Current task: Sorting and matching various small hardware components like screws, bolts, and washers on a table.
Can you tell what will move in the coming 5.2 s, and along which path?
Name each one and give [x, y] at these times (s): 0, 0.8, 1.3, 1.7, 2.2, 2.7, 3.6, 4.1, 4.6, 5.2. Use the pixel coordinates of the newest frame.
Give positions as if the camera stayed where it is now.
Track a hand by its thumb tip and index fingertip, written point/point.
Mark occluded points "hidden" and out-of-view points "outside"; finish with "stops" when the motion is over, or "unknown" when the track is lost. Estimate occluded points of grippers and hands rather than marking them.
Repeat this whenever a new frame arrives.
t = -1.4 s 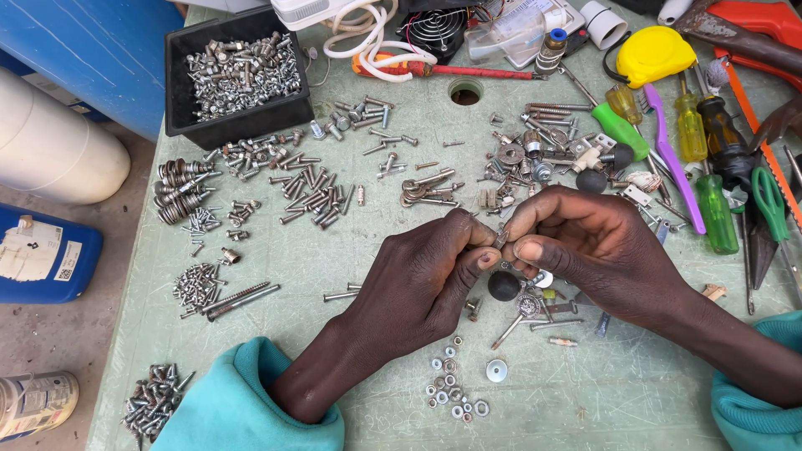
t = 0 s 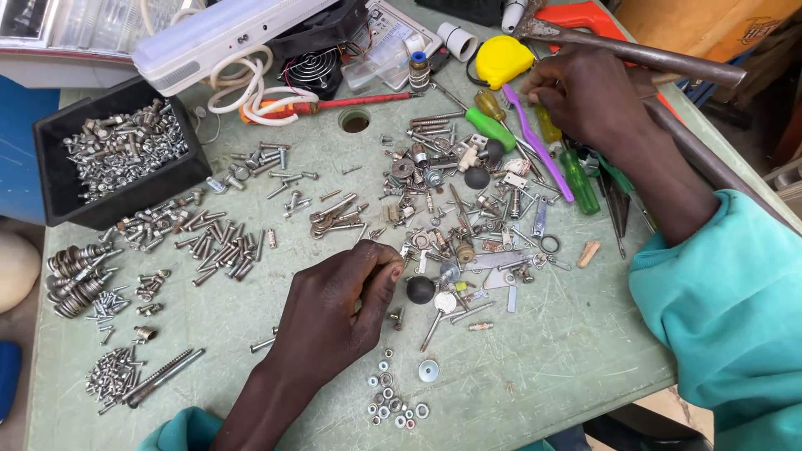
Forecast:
bolt with stacked washers: hidden hidden hidden hidden hidden hidden [399, 267] [381, 248] [359, 233] [374, 248]
small round washer: [421, 241] [421, 241] [421, 241] [421, 241] [421, 241] [421, 241] [407, 266] hidden hidden hidden
left hand: [396, 271]/[396, 272] [391, 266]/[393, 265] [391, 267]/[394, 263] [389, 265]/[390, 261] [379, 256]/[379, 255] [381, 258]/[382, 255] [411, 273]/[409, 258] [390, 255]/[397, 248] [365, 243]/[379, 231] [381, 255]/[391, 243]
right hand: [532, 94]/[526, 90] [475, 180]/[468, 181] [464, 225]/[483, 228] [475, 206]/[472, 206] [469, 222]/[457, 222] [443, 239]/[435, 231] [413, 276]/[420, 275] [543, 262]/[532, 256] [539, 288]/[526, 277] [489, 281]/[476, 263]

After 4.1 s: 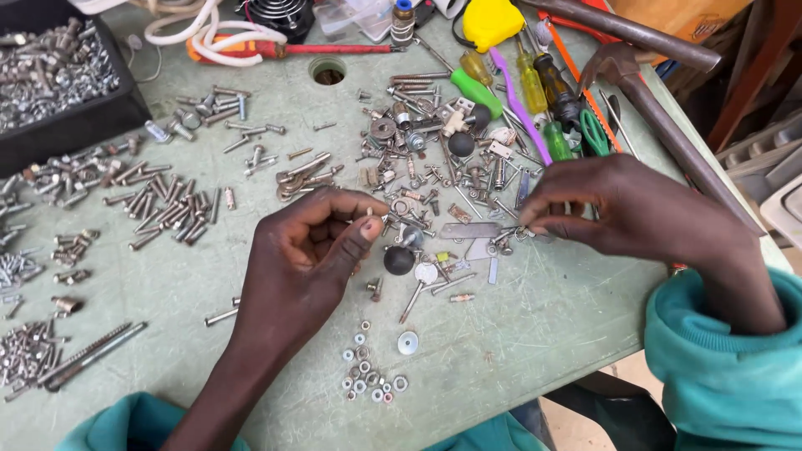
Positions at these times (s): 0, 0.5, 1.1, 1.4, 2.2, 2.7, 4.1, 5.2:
bolt with stacked washers: [368, 215] [346, 196] [362, 214] [351, 208] [366, 226] [378, 234] [379, 234] [302, 190]
flat metal plate with hole: [480, 249] [480, 249] [480, 249] [480, 249] [478, 189] [395, 222] [396, 230] hidden
left hand: [379, 223]/[386, 215] [354, 209]/[368, 196] [370, 222]/[381, 210] [359, 216]/[371, 207] [383, 236]/[385, 209] [371, 242]/[390, 221] [372, 242]/[381, 215] [313, 195]/[317, 177]
right hand: [535, 236]/[523, 230] [531, 262]/[516, 251] [479, 254]/[465, 235] [484, 203]/[471, 195] [488, 211]/[491, 183] [403, 233]/[399, 220] [401, 233]/[400, 201] [352, 349]/[355, 334]

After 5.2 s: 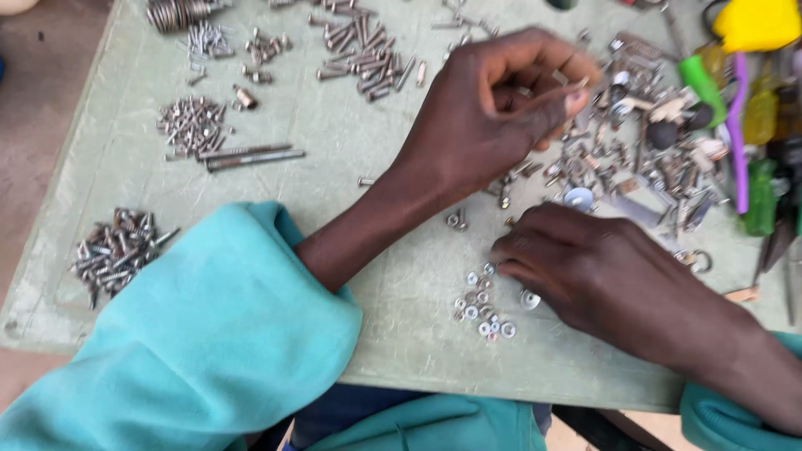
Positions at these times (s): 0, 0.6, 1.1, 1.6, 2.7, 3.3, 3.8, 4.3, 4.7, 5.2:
bolt with stacked washers: [573, 88] [573, 150] [586, 143] [565, 128] [558, 128] [576, 159] [585, 155] [579, 158] [584, 164] [554, 100]
flat metal plate with hole: hidden [589, 150] [601, 144] [583, 131] [580, 137] [590, 150] [599, 162] [594, 157] [599, 162] [571, 100]
small hex nut: [489, 268] [596, 163] [612, 153] hidden hidden [520, 259] stops
silver hex nut: hidden hidden hidden hidden hidden [695, 128] [625, 161] [614, 164] [619, 172] [588, 172]
left hand: [588, 97]/[597, 81] [593, 164]/[596, 137] [584, 164]/[592, 127] [580, 143]/[588, 110] [570, 136]/[583, 106] [580, 167]/[603, 139] [587, 171]/[597, 132] [573, 178]/[593, 132] [570, 188]/[593, 137] [566, 120]/[554, 93]
right hand: [500, 273]/[498, 262] [601, 165]/[613, 142] [612, 150]/[629, 138] unknown

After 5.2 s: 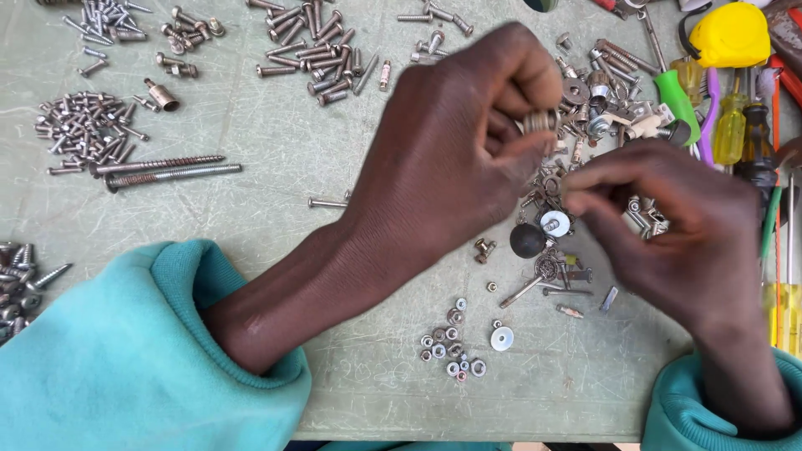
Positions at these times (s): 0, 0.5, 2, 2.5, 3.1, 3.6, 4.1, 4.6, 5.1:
bolt with stacked washers: [539, 123] [544, 117] [609, 184] [604, 200] [597, 198] [598, 202] [595, 193] [605, 187] [604, 201]
flat metal plate with hole: [558, 123] [561, 122] [592, 219] hidden hidden [604, 204] [589, 217] [595, 213] [592, 230]
silver hex nut: [569, 200] [539, 197] [622, 190] hidden hidden [617, 207] [620, 194] [620, 190] [622, 202]
left hand: [550, 145]/[540, 116] [544, 139]/[557, 106] [616, 188]/[601, 186] [615, 206]/[601, 201] [595, 202]/[596, 196] [596, 204]/[598, 197] [593, 199]/[595, 191] [608, 199]/[601, 196] [601, 211]/[597, 211]
right hand: [562, 198]/[571, 183] [544, 207]/[546, 200] [616, 197]/[652, 182] [649, 182]/[630, 213] [643, 185]/[616, 207] [657, 182]/[615, 222] [660, 202]/[626, 202] [665, 203]/[622, 187] [647, 190]/[609, 239]

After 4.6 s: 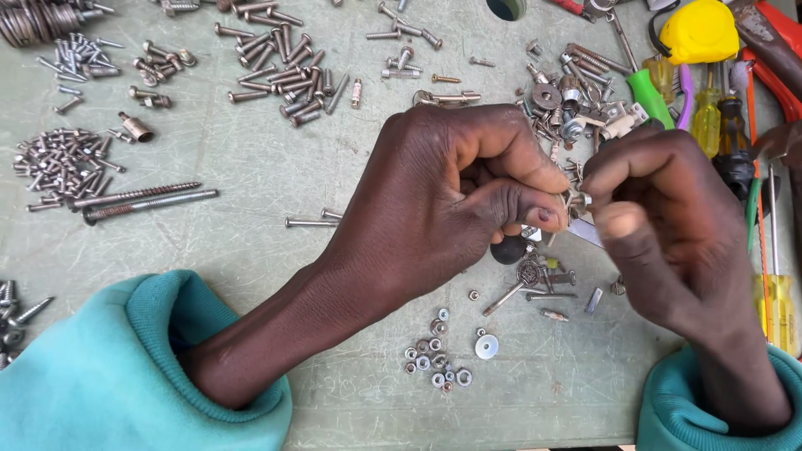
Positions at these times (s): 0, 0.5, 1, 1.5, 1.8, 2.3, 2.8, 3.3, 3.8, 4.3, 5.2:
bolt with stacked washers: [565, 199] [564, 213] [565, 209] [561, 210] [561, 213] [569, 219] [567, 214] [568, 231] [561, 216] [565, 222] [553, 217]
flat metal plate with hole: [558, 225] [555, 242] [556, 238] [550, 239] [571, 216] [573, 226] [574, 237] [576, 246] [563, 241] [579, 235] [559, 233]
silver hex nut: [585, 199] [581, 214] [581, 210] [568, 211] [572, 214] [578, 219] [574, 213] hidden hidden hidden hidden
left hand: [569, 211]/[561, 209] [564, 223]/[558, 224] [566, 221]/[555, 221] [555, 217]/[554, 217] [561, 221]/[552, 221] [562, 225]/[559, 226] [559, 222]/[555, 220] [565, 232]/[566, 236] [551, 220]/[557, 221] [549, 218]/[552, 228] [550, 221]/[550, 222]
right hand: [626, 211]/[590, 195] [610, 199]/[582, 245] [606, 200]/[585, 242] [583, 227]/[558, 219] [608, 204]/[591, 258] [601, 223]/[582, 220] [594, 223]/[579, 213] [591, 218]/[572, 249] [589, 210]/[579, 245] [581, 201]/[567, 240] [572, 208]/[567, 255]

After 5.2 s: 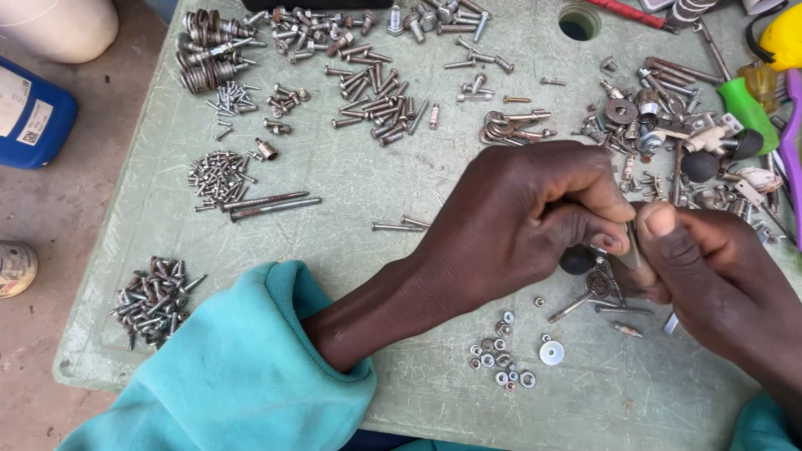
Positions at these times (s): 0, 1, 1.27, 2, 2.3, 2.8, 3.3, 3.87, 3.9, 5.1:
bolt with stacked washers: [625, 231] [627, 233] [633, 235] [634, 244] [633, 244] [628, 235] [623, 227] [655, 182] [651, 171] hidden
flat metal plate with hole: [632, 247] [635, 228] [644, 252] [645, 217] [634, 212] [637, 226] [641, 240] [674, 189] [674, 166] hidden
left hand: [620, 233]/[619, 234] [630, 229]/[627, 233] [642, 220]/[640, 234] [626, 224]/[642, 241] [585, 230]/[639, 252] [603, 242]/[630, 248] [615, 252]/[662, 197] [591, 277]/[610, 164] [585, 275]/[608, 183] [563, 182]/[585, 185]
right hand: [647, 222]/[642, 270] [649, 238]/[641, 250] [658, 226]/[632, 279] [649, 246]/[636, 264] [643, 238]/[645, 281] [633, 227]/[672, 275] [668, 231]/[684, 296] [706, 182]/[726, 259] [677, 162]/[706, 250] [541, 328]/[555, 304]

